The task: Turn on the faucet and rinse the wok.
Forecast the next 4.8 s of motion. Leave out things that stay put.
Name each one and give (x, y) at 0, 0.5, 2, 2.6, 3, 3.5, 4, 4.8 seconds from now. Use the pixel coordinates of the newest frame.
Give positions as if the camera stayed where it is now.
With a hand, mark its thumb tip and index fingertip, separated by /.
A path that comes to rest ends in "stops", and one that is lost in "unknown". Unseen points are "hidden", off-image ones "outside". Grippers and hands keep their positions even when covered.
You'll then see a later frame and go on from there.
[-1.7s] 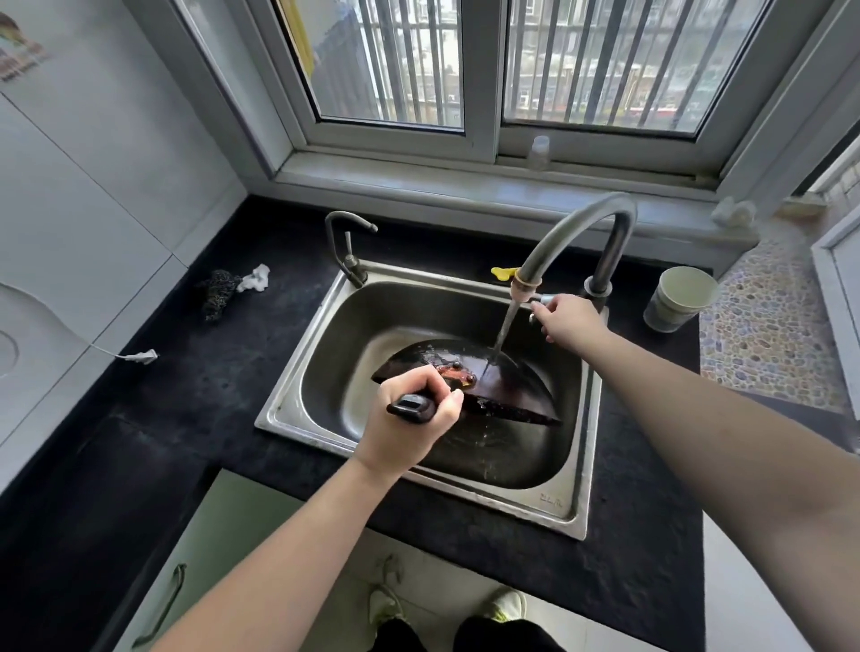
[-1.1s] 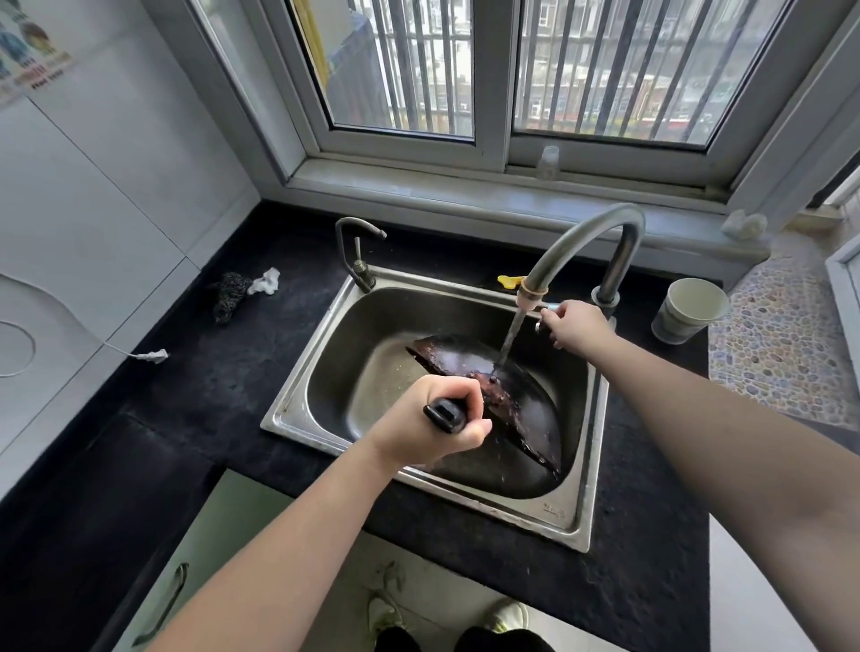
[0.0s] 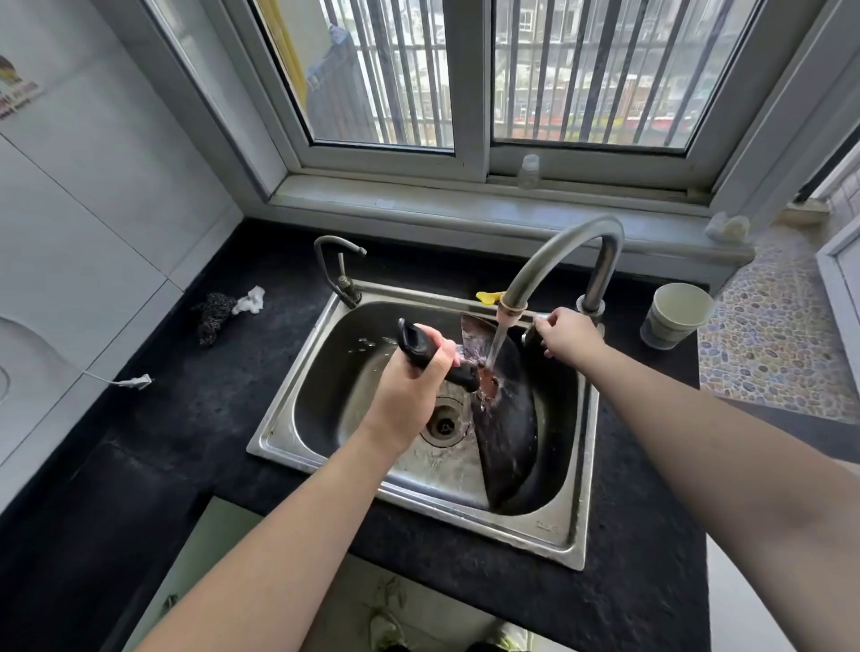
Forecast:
black wok: (500, 410) (468, 403) (449, 423) (436, 437) (425, 433) (461, 434) (438, 408) (470, 401)
left hand: (452, 349)/(451, 357) (437, 304)/(429, 326) (398, 362)/(389, 395) (348, 384)/(337, 416) (294, 402)/(281, 428) (404, 394)/(391, 424) (526, 432)/(511, 446) (545, 502)/(541, 502)
right hand: (533, 315)/(540, 332) (537, 317)/(543, 334) (532, 323)/(535, 341) (521, 319)/(527, 344) (514, 322)/(530, 353) (515, 325)/(527, 356) stops

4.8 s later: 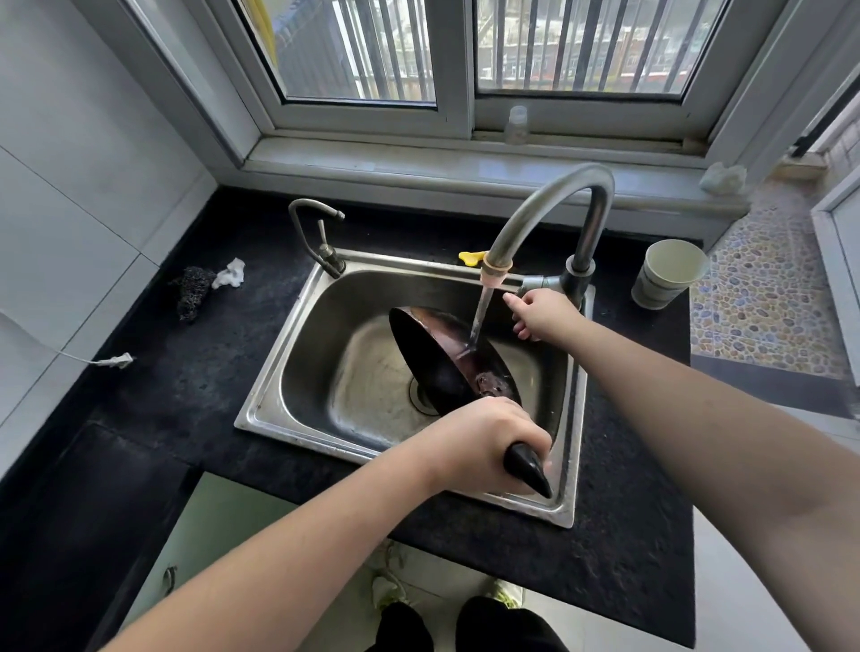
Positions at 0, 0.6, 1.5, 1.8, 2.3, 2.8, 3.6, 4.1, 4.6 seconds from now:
black wok: (454, 366) (446, 374) (462, 366) (468, 362) (462, 350) (381, 425) (294, 454) (345, 421) (386, 423)
left hand: (532, 464)/(528, 464) (519, 495)/(514, 496) (477, 498)/(469, 508) (500, 491)/(487, 496) (441, 438)/(469, 418) (405, 368)/(423, 355) (319, 466)/(353, 497) (289, 514)/(353, 506) (301, 491)/(317, 493)
right hand: (504, 293)/(513, 319) (504, 295)/(512, 321) (507, 300)/(514, 326) (513, 315)/(518, 348) (440, 375)/(430, 411) (408, 321)/(385, 327) (360, 425)/(330, 419) (336, 470)/(344, 465) (388, 471)/(365, 490)

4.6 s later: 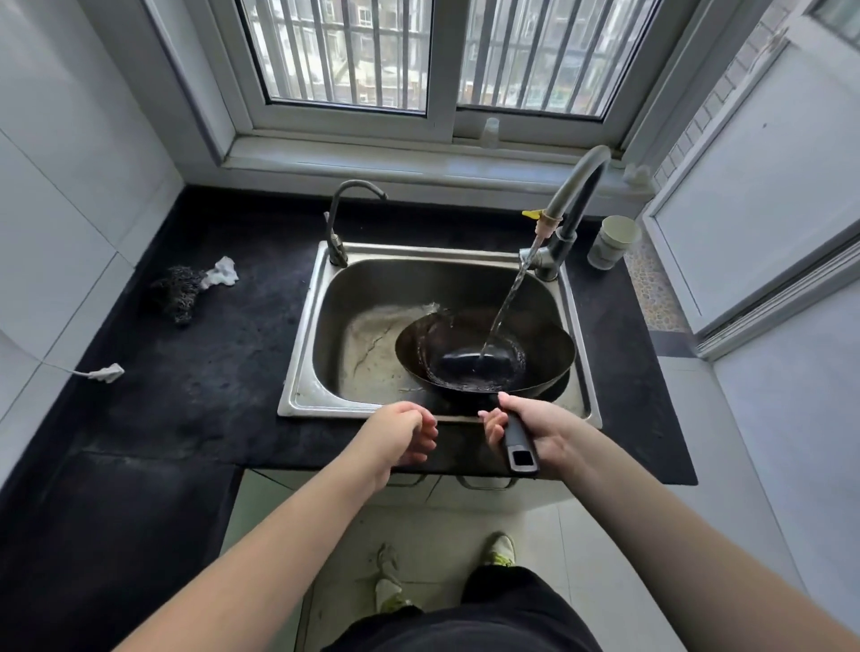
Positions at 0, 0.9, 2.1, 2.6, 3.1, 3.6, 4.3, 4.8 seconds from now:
black wok: (484, 354) (484, 354) (449, 343) (449, 336) (436, 322) (432, 331) (415, 306) (412, 288)
left hand: (412, 431)/(433, 426) (526, 407)/(522, 441) (499, 451)/(529, 478) (508, 409)/(503, 432) (485, 437)/(506, 464) (491, 407)/(483, 427) (477, 391)/(504, 410) (471, 392)/(484, 412)
right hand: (490, 393)/(479, 410) (486, 433)/(494, 445) (476, 497)/(482, 494) (479, 435)/(486, 431) (461, 475)/(466, 470) (466, 435)/(473, 430) unknown

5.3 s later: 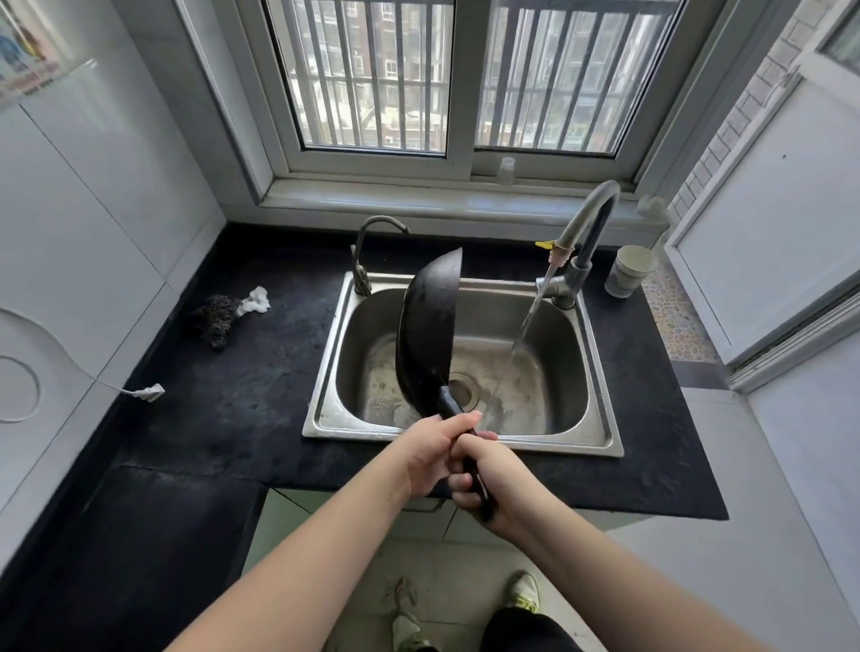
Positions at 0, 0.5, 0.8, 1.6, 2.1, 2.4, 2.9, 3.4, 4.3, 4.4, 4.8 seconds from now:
black wok: (429, 333) (430, 351) (445, 356) (477, 355) (485, 351) (470, 358) (457, 338) (473, 346) (547, 394) (538, 390) (502, 385)
left hand: (482, 414)/(488, 436) (449, 409)/(469, 448) (480, 391)/(478, 421) (510, 377)/(510, 395) (513, 381)/(514, 407) (484, 403)/(493, 439) (472, 400)/(489, 439) (504, 411)/(518, 449) (571, 417)/(593, 438) (561, 414)/(590, 428) (520, 424)/(513, 425)
right hand: (455, 453)/(455, 446) (422, 454)/(430, 448) (446, 439)/(459, 429) unknown

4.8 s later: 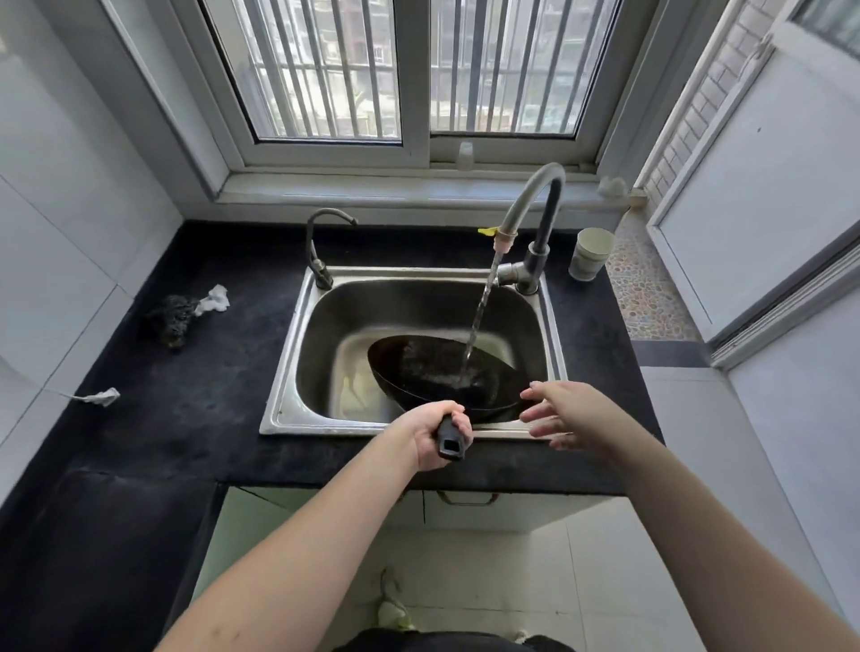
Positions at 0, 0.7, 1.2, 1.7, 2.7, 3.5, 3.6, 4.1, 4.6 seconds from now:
black wok: (447, 375) (453, 361) (456, 352) (453, 355) (458, 355) (441, 362) (433, 356) (414, 343) (407, 329)
left hand: (467, 414)/(457, 415) (450, 444)/(438, 438) (451, 449)/(441, 440) (456, 448)/(446, 439) (455, 427)/(461, 435) (446, 442)/(444, 441) (430, 449)/(432, 444) (394, 463)/(384, 461) (409, 469)/(397, 462)
right hand: (533, 384)/(519, 400) (524, 305)/(513, 304) (486, 285)/(488, 284) (502, 265)/(499, 260) (495, 397)/(493, 415) (435, 414)/(411, 439) (419, 415)/(391, 439) (382, 417)/(359, 448) (394, 425)/(381, 453)

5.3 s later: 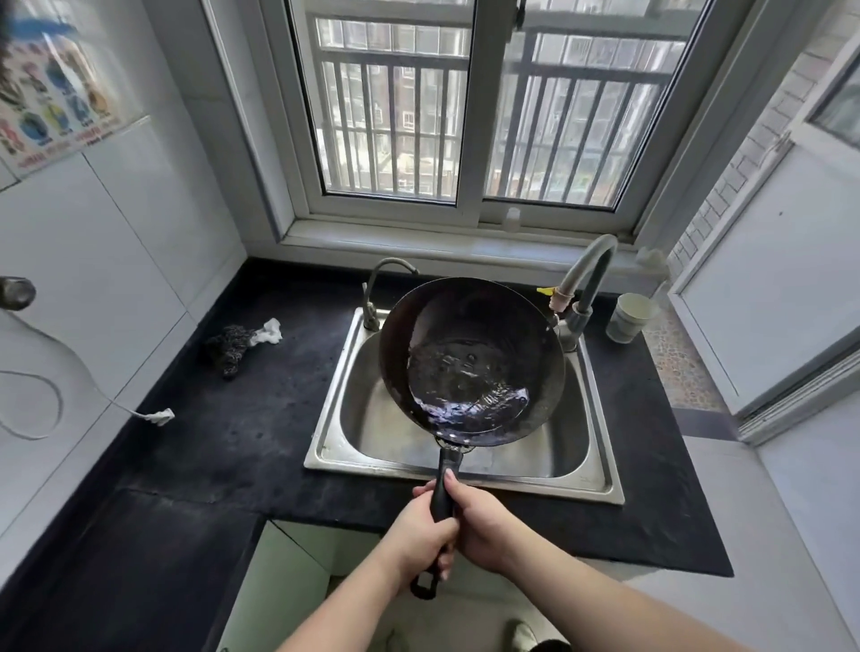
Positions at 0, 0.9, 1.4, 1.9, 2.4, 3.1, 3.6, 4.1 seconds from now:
black wok: (472, 362) (466, 342) (476, 346) (451, 371) (447, 402) (492, 397) (508, 379) (508, 348)
left hand: (453, 527)/(458, 515) (463, 507)/(467, 500) (476, 481)/(477, 475) (463, 495)/(453, 495) (456, 488)/(448, 488) (479, 521)/(483, 516) (495, 526)/(481, 510) (479, 532)/(453, 501)
right hand: (443, 472)/(424, 494) (441, 470)/(428, 489) (447, 445)/(440, 469) (430, 465)/(429, 491) (430, 459)/(435, 485) (448, 477)/(455, 512) (454, 487)/(466, 505) (456, 491)/(439, 505)

